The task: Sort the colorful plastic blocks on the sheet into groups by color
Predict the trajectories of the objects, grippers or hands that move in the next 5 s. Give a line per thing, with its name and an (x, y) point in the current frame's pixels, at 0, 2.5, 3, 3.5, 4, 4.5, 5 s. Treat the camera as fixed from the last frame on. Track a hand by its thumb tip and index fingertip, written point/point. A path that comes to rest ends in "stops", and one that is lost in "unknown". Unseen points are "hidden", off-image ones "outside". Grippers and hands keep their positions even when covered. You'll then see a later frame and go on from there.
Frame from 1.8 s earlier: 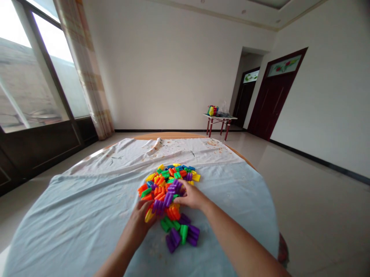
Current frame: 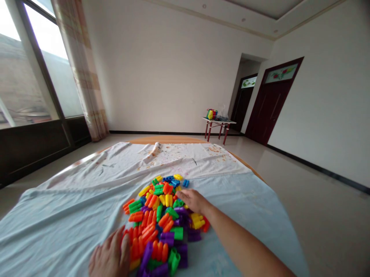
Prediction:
right hand: (177, 193)/(176, 199) (232, 201)/(235, 192) (233, 203)/(236, 193) (205, 181)/(209, 174) (206, 178)/(210, 172) (235, 200)/(237, 191) (224, 206)/(225, 197)

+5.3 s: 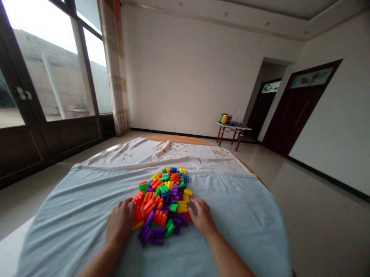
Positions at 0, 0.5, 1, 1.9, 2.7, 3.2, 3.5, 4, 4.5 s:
green plastic block: (174, 208) (174, 208) (174, 208) (174, 208) (186, 214) (195, 219) (195, 218) (202, 226) (202, 226)
left hand: (133, 202)/(134, 201) (132, 209)/(138, 207) (130, 213)/(137, 210) (128, 207)/(132, 214) (132, 207)/(133, 217) (132, 207)/(133, 215) (132, 207)/(133, 215) (129, 206)/(131, 211) unknown

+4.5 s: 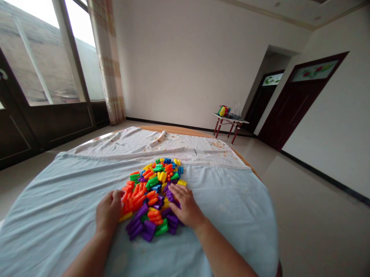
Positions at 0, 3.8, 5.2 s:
purple plastic block: (170, 195) (202, 169) (201, 169)
purple three-prong block: hidden (170, 190) (193, 193)
right hand: (172, 204)/(168, 188) (199, 173)/(199, 168) (193, 198)/(189, 188)

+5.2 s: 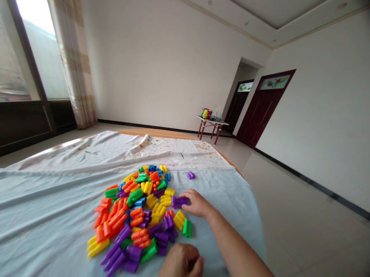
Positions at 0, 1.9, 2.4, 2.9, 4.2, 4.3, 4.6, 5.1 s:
purple three-prong block: (183, 201) (202, 177) stops
right hand: (183, 208)/(178, 197) (199, 179)/(201, 174) (201, 179)/(200, 176) (202, 190)/(199, 185) (195, 213)/(193, 209) stops

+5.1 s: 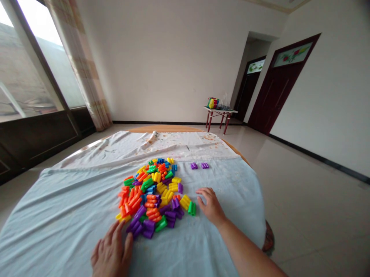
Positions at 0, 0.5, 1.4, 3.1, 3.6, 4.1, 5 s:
orange plastic block: hidden hidden (173, 192) (220, 170) (219, 163) stops
left hand: (127, 238)/(125, 224) (127, 239)/(127, 225) (108, 207)/(109, 200) unknown
right hand: (199, 198)/(195, 194) (148, 227)/(145, 207) (177, 194)/(173, 188) (218, 172)/(219, 169) (219, 164)/(221, 163) (197, 173)/(195, 172) (177, 199)/(173, 195)

